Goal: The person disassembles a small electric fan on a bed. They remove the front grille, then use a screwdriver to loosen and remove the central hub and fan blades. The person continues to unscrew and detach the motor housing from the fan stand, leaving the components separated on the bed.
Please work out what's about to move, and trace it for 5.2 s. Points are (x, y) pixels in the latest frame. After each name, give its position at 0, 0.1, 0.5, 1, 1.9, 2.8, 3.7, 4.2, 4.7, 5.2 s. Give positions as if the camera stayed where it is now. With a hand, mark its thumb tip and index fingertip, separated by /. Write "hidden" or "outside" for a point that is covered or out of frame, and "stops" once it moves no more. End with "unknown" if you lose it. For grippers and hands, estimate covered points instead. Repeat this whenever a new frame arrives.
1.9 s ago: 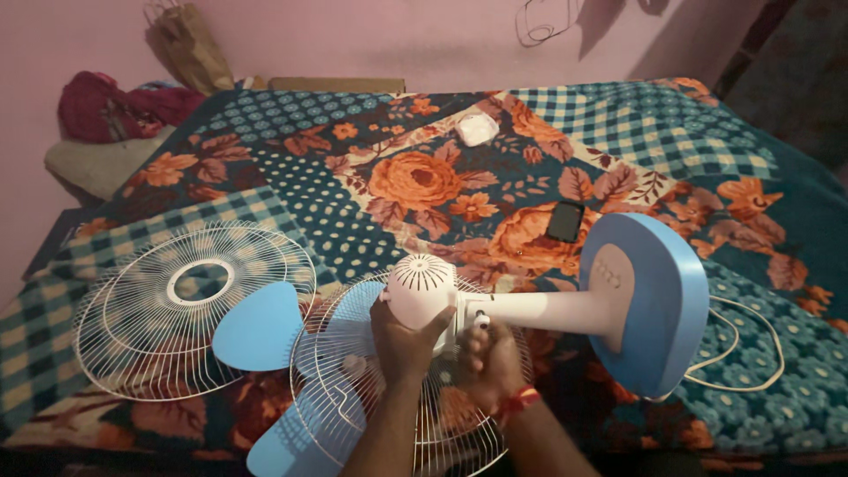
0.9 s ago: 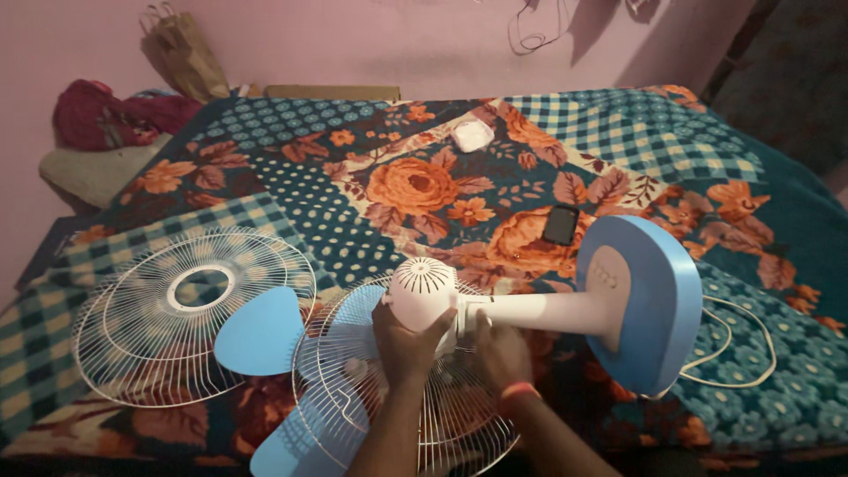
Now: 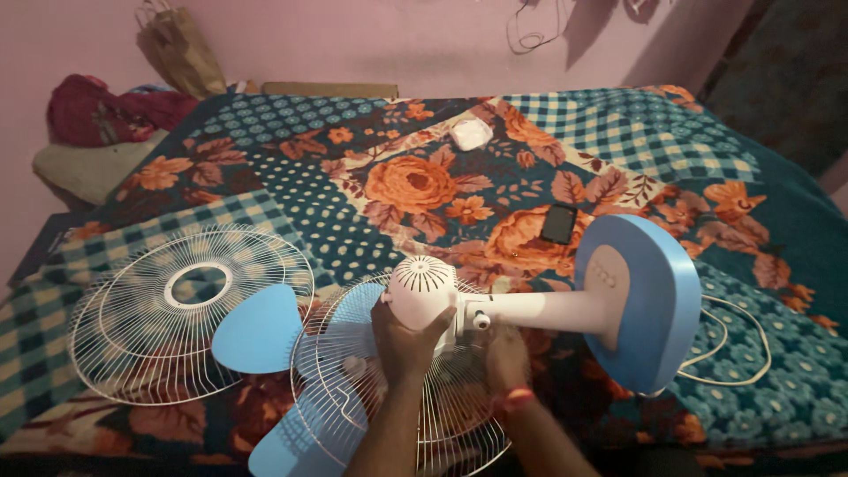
right hand: (489, 314)/(483, 326) (478, 323)/(500, 328) (491, 310)/(467, 330) (471, 315)/(482, 328) (483, 311)/(470, 326) (484, 335)/(503, 317) (477, 332)/(472, 317) (485, 319)/(505, 306) (483, 307)/(477, 320) (475, 329)/(478, 318)

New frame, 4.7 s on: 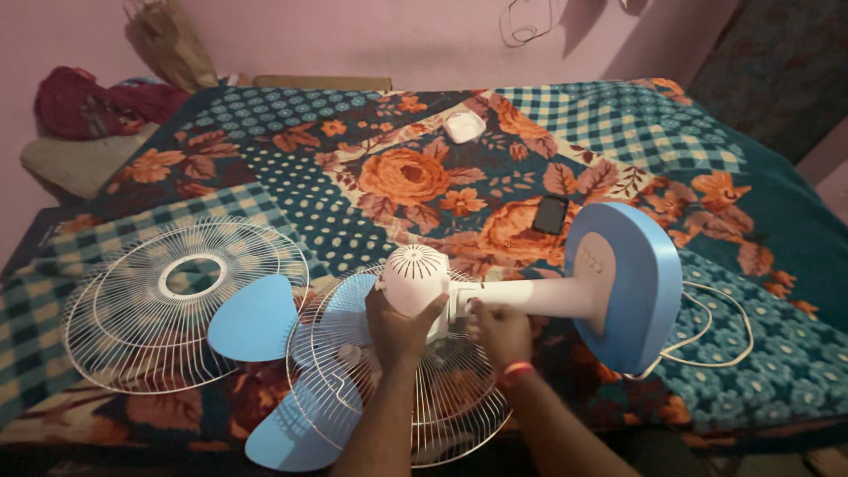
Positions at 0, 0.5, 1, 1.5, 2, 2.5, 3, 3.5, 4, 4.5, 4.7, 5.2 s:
white and blue table fan body: (484, 294) (480, 294) (485, 295) (484, 292) (484, 294) (483, 275) (486, 280) (488, 298) (473, 274) (484, 282) stops
left hand: (445, 299)/(388, 280) (442, 297)/(386, 281) (444, 301)/(387, 281) (445, 300)/(386, 281) (443, 302)/(385, 283) (434, 259)/(386, 256) (435, 270)/(397, 282) (436, 306)/(392, 280) (420, 280)/(383, 264) (434, 289)/(391, 268) stops
right hand: (472, 297)/(466, 310) (464, 319)/(466, 308) (470, 327)/(473, 311) (473, 321)/(482, 324) (464, 307)/(472, 326) (559, 369)/(562, 368) (502, 307)/(506, 294) (557, 319)/(557, 305) (635, 337)/(634, 324) (633, 323)/(626, 307) (650, 315)/(637, 295) (712, 278)/(707, 264)

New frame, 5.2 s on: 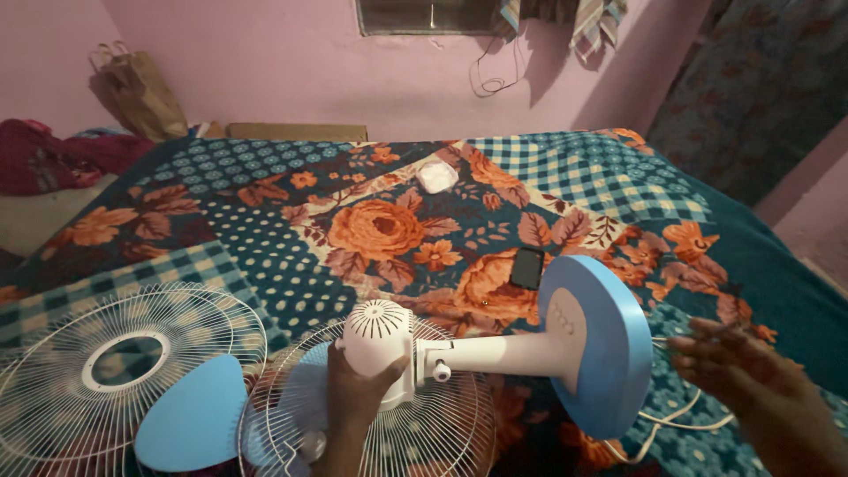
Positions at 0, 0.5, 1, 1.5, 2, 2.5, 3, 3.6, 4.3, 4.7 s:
green and yellow screwdriver: (722, 337) (581, 390) (473, 431) (470, 431) (457, 426) (464, 433) (468, 411) (465, 414) (465, 409) (465, 420)
left hand: (407, 362)/(358, 339) (407, 364)/(356, 338) (407, 362)/(358, 335) (408, 359)/(356, 335) (409, 363)/(353, 339) (461, 415)/(474, 430) (453, 408)/(467, 408) (453, 400)/(466, 404) (456, 400)/(479, 404) (467, 404)/(474, 415)
right hand: (706, 352)/(699, 333) (568, 407)/(560, 403) (484, 453)/(481, 426) (473, 456)/(476, 429) (471, 433)/(453, 440) (471, 432)/(469, 432) (488, 438)/(472, 453) (476, 442)/(472, 461) (469, 449)/(465, 462) (468, 453)/(477, 459)

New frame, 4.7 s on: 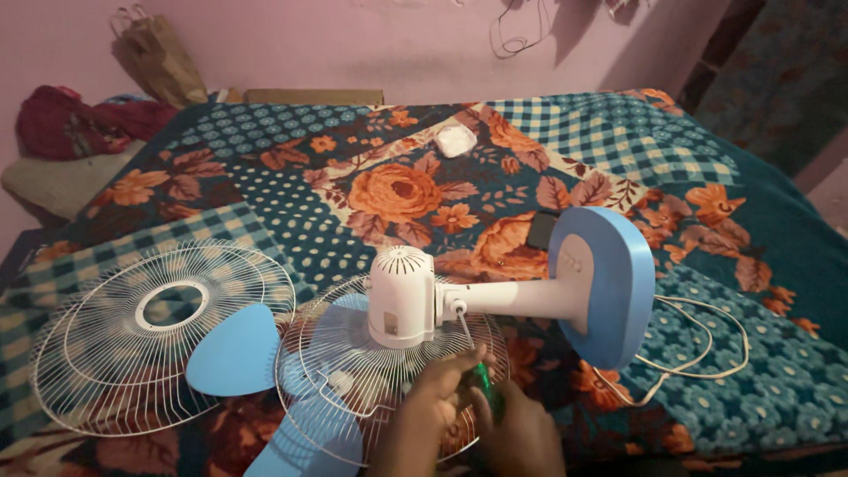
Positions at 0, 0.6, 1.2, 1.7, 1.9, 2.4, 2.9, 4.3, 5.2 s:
left hand: (479, 347)/(486, 358) (472, 355)/(476, 366) (474, 351)/(493, 360) (478, 347)/(485, 356) (475, 362)/(493, 364) (491, 349)/(479, 361) (487, 354)/(493, 363) (473, 359)/(481, 367) (478, 376)/(470, 376)
right hand: (480, 389)/(488, 397) (466, 405)/(491, 428) (501, 371)/(484, 400) (491, 380)/(481, 403) (505, 379)/(483, 402) (476, 392)/(487, 415) (493, 381)/(487, 392) (475, 390)/(475, 400) (469, 409)/(490, 419)

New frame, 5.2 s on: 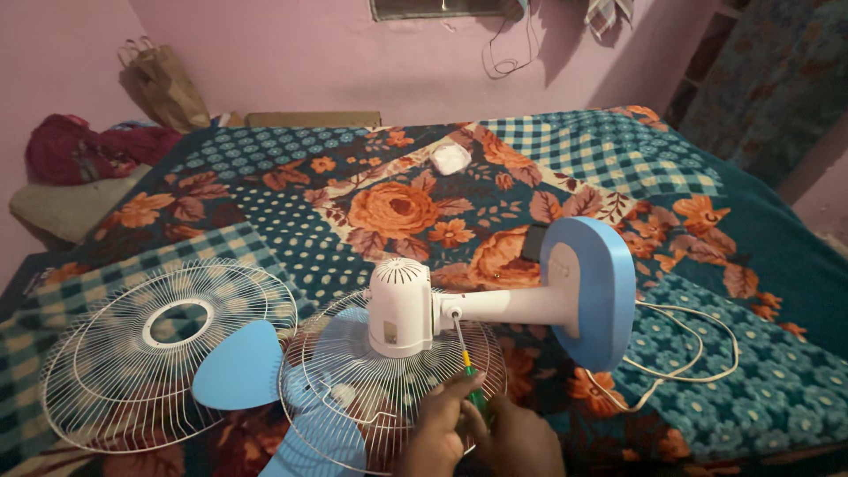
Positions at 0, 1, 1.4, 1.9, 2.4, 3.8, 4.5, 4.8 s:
green and yellow screwdriver: (466, 358) (465, 353) (480, 353) (474, 350) (482, 341) (469, 351) (465, 349) (469, 343)
left hand: (478, 378)/(471, 379) (483, 361)/(479, 374) (479, 371)/(503, 371) (482, 360)/(489, 366) (476, 358)/(500, 369) (464, 358)/(485, 371) (466, 364)/(476, 373) (471, 359)/(471, 369)
right hand: (470, 410)/(490, 420) (474, 402)/(488, 404) (505, 382)/(483, 404) (489, 393)/(503, 390) (504, 370)/(500, 402) (481, 380)/(480, 393) (474, 397)/(491, 384) (479, 384)/(491, 398)

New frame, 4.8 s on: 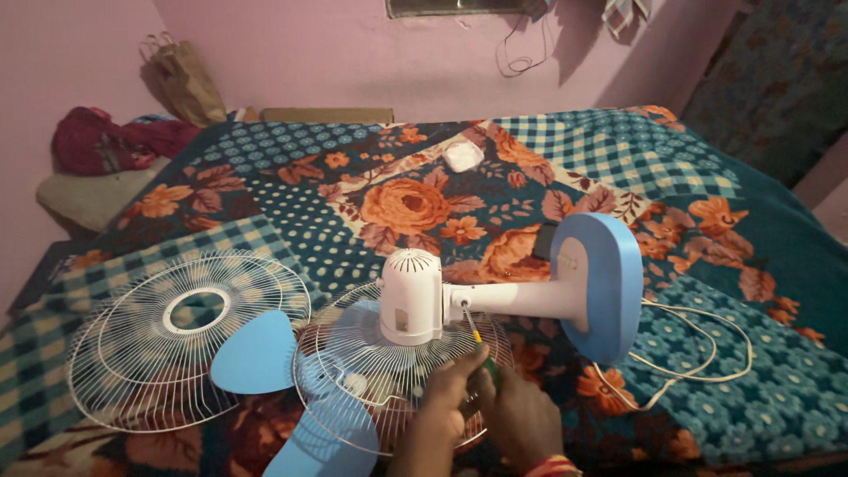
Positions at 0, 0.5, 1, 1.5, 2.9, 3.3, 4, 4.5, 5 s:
left hand: (479, 354)/(479, 364) (478, 354)/(497, 361) (478, 346)/(490, 359) (474, 350)/(480, 369) (491, 351)/(494, 366) (455, 305)/(434, 301) (451, 300)/(453, 295) (459, 303)/(459, 296) (454, 330)/(465, 332)
right hand: (486, 379)/(498, 392) (503, 367)/(492, 393) (481, 373)/(486, 380) (498, 362)/(482, 390) (485, 388)/(493, 353) (489, 357)/(498, 358) (477, 363)/(489, 338) (487, 350)/(471, 350) (490, 346)/(473, 350)

